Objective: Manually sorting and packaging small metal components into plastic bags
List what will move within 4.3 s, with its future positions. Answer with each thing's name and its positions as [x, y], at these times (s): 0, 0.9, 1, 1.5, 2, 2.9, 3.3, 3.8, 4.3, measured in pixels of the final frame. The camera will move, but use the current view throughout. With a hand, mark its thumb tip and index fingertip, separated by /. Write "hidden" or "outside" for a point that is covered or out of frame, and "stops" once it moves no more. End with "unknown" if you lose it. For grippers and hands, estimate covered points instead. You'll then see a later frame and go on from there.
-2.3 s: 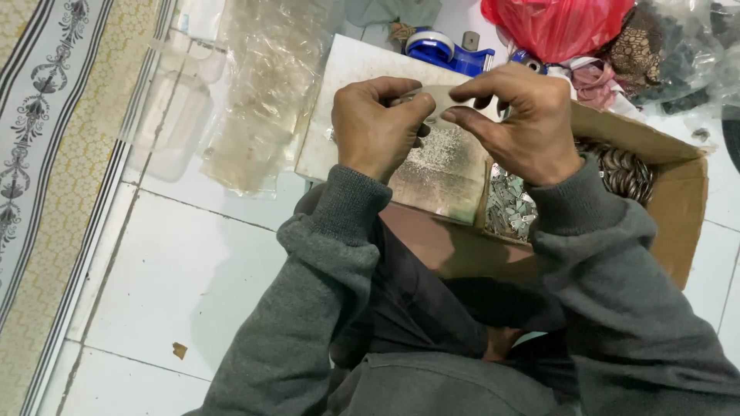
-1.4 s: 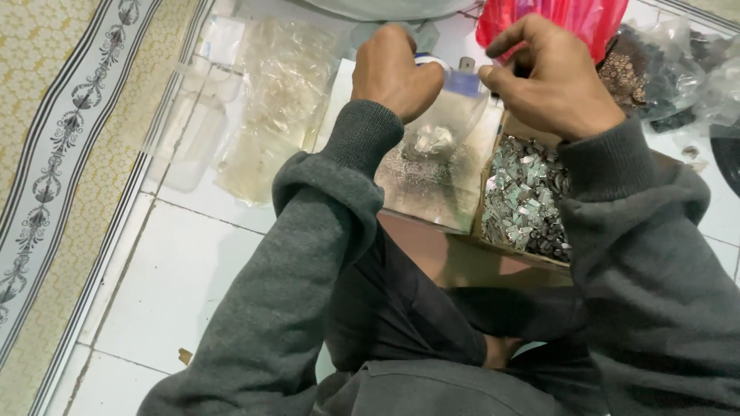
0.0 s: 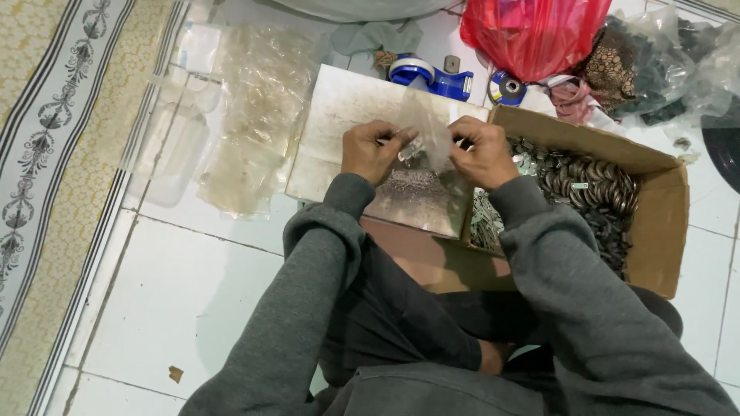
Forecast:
clear plastic bag of small metal parts: [423, 139] [417, 165] [415, 165] [415, 162] [415, 163] [417, 159] [414, 159] stops
left hand: [412, 130]/[406, 135] [398, 180]/[411, 180] [404, 192]/[421, 187] [404, 205]/[406, 203] [408, 200]/[414, 196] [407, 170]/[401, 170] [404, 187]/[398, 192] [396, 174]/[391, 188] [402, 197]/[393, 207]
right hand: [433, 140]/[437, 140] [438, 194]/[443, 191] [440, 202]/[444, 201] [442, 213]/[437, 205] [438, 200]/[443, 190] [435, 203]/[438, 176] [440, 190]/[446, 185] [430, 170]/[438, 175] [429, 196]/[438, 201]

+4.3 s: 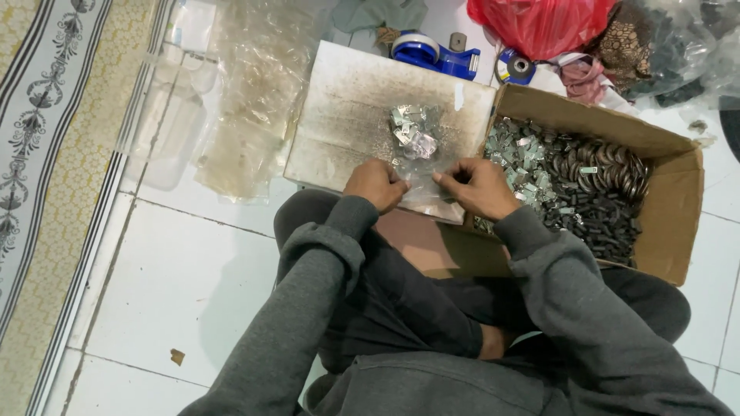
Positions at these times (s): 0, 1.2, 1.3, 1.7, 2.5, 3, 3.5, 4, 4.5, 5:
clear plastic bag of small metal parts: [417, 147] [416, 144] [416, 145] [416, 142] [432, 82] [424, 75] [425, 104] [419, 135] stops
left hand: [406, 180]/[397, 190] [417, 198]/[415, 195] [417, 201]/[413, 200] [413, 190]/[411, 191] [429, 89]/[411, 62] [405, 70]/[399, 69] [407, 105]/[397, 115] [404, 140]/[389, 143] [393, 133]/[388, 138] [407, 145]/[391, 137]
right hand: [433, 179]/[443, 184] [432, 198]/[428, 192] [434, 197]/[429, 193] [431, 199]/[429, 182] [451, 79]/[458, 70] [442, 72]/[446, 64] [437, 95]/[444, 103] [438, 137]/[444, 139] [446, 130]/[443, 133] [445, 124]/[447, 132]

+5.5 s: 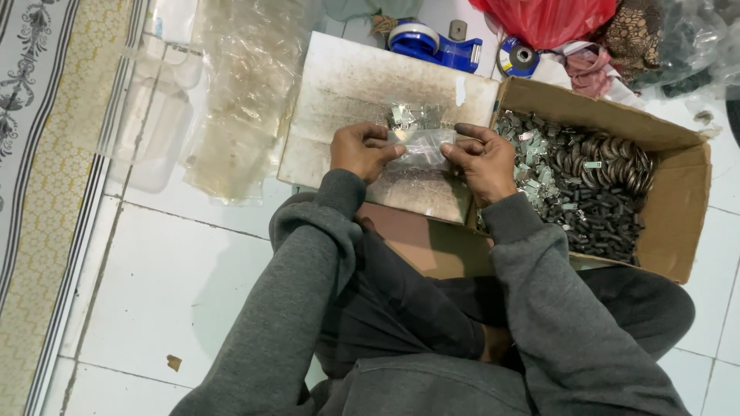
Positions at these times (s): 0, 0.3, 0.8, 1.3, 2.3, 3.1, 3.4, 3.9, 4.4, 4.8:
clear plastic bag of small metal parts: [419, 136] [420, 138] [420, 138] [417, 140] [405, 136] [414, 129] [417, 128] [422, 127] [441, 140] [441, 140]
left hand: [403, 146]/[386, 135] [406, 138]/[395, 135] [405, 156]/[391, 141] [393, 129]/[386, 134] [392, 121]/[383, 126] [456, 149]/[412, 95] [455, 150]/[413, 95] [455, 152]/[416, 96] [410, 79]/[371, 50] [450, 54]/[446, 33]
right hand: [444, 145]/[459, 128] [454, 129]/[455, 135] [456, 126]/[455, 135] [447, 123]/[449, 127] [390, 179]/[416, 110] [393, 148]/[411, 96] [400, 145]/[418, 94] [397, 159]/[419, 99] [479, 145]/[503, 85] [504, 48]/[503, 36]

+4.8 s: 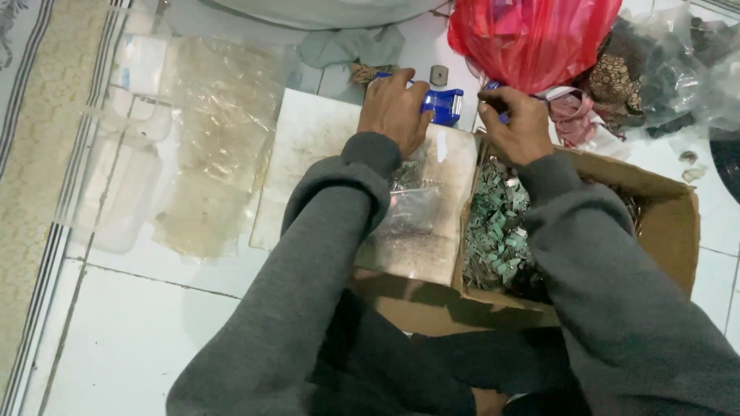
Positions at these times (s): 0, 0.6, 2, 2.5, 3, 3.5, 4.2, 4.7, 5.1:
strip of clear tape: hidden hidden [466, 100] [466, 104] [468, 115] [472, 118] [485, 112] [486, 121] [473, 156]
left hand: [429, 110]/[424, 89] [443, 101]/[444, 82] [462, 97]/[447, 101] [463, 98]/[452, 96] [456, 100]/[452, 96] [456, 105]/[455, 92] [457, 98]/[462, 53] [483, 119]/[488, 93] [468, 159]/[475, 118]
right hand: [484, 105]/[482, 92] [451, 100]/[441, 97] [468, 103]/[482, 117] [470, 106]/[471, 111] [473, 114]/[483, 122] [476, 120]/[498, 126] [496, 115]/[494, 113] [501, 135]/[490, 126] [488, 175]/[476, 160]

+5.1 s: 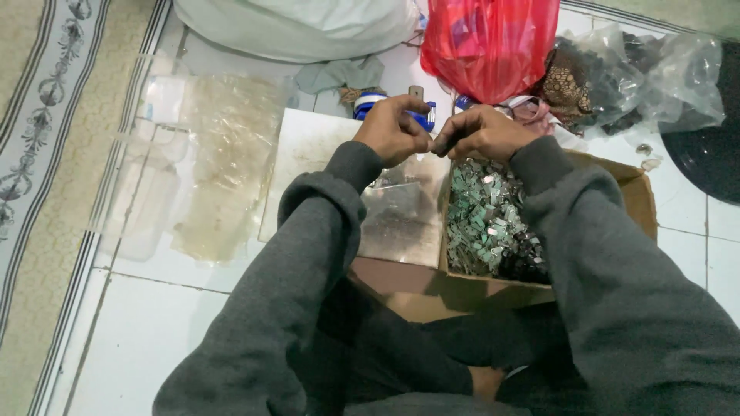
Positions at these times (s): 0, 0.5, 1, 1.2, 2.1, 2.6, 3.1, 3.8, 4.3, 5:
clear plastic bag of small metal parts: [399, 196] [399, 196] [399, 196] [399, 196] [390, 172] stops
strip of clear tape: [432, 146] [431, 173] [441, 192] [445, 180] [434, 156] [397, 166] [392, 159] [387, 159] stops
left hand: [427, 148]/[431, 113] [427, 175]/[429, 132] [435, 194]/[427, 148] [433, 181]/[418, 140] [384, 184]/[365, 155] [378, 184]/[375, 169] [377, 166]/[368, 166] [371, 161]/[363, 166] stops
right hand: [447, 161]/[435, 149] [461, 174]/[431, 169] [472, 202]/[437, 185] [486, 188]/[440, 181] [434, 152]/[440, 148] [408, 167]/[409, 130] [407, 152]/[407, 123] [398, 158]/[403, 149] [385, 157]/[397, 148] [384, 162]/[392, 147]

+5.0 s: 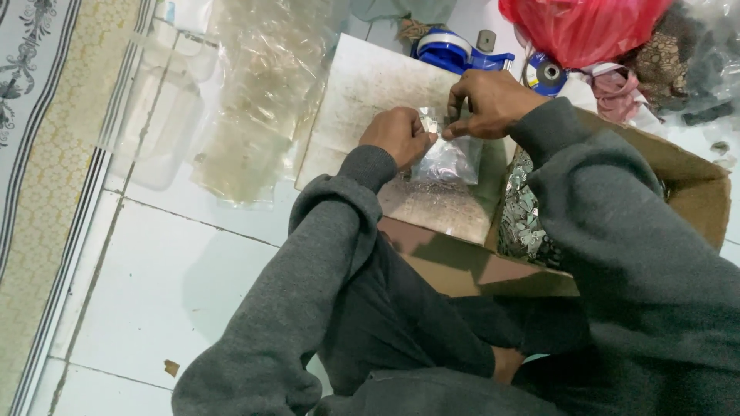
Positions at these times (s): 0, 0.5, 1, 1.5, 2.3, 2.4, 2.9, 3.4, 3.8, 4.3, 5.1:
clear plastic bag of small metal parts: [445, 151] [447, 153] [448, 155] [449, 155] [447, 157] [449, 157] [448, 149] [449, 149] [451, 164] [456, 120] [472, 164]
left hand: [434, 136]/[415, 142] [450, 150]/[428, 102] [448, 149]/[430, 126] [449, 149]/[432, 120] [445, 153]/[431, 115] [457, 169]/[425, 102] [440, 165]/[437, 118] [439, 172]/[441, 119] [435, 201]/[456, 126] [454, 135]/[444, 102] [480, 160]/[461, 155]
right hand: [444, 139]/[457, 122] [443, 129]/[455, 121] [443, 125]/[453, 114] [442, 125]/[450, 117] [456, 94]/[461, 105] [474, 89]/[470, 97] [433, 164]/[455, 113] [435, 167]/[456, 115] [444, 186]/[445, 163] [478, 102]/[482, 86] [476, 130]/[473, 132]

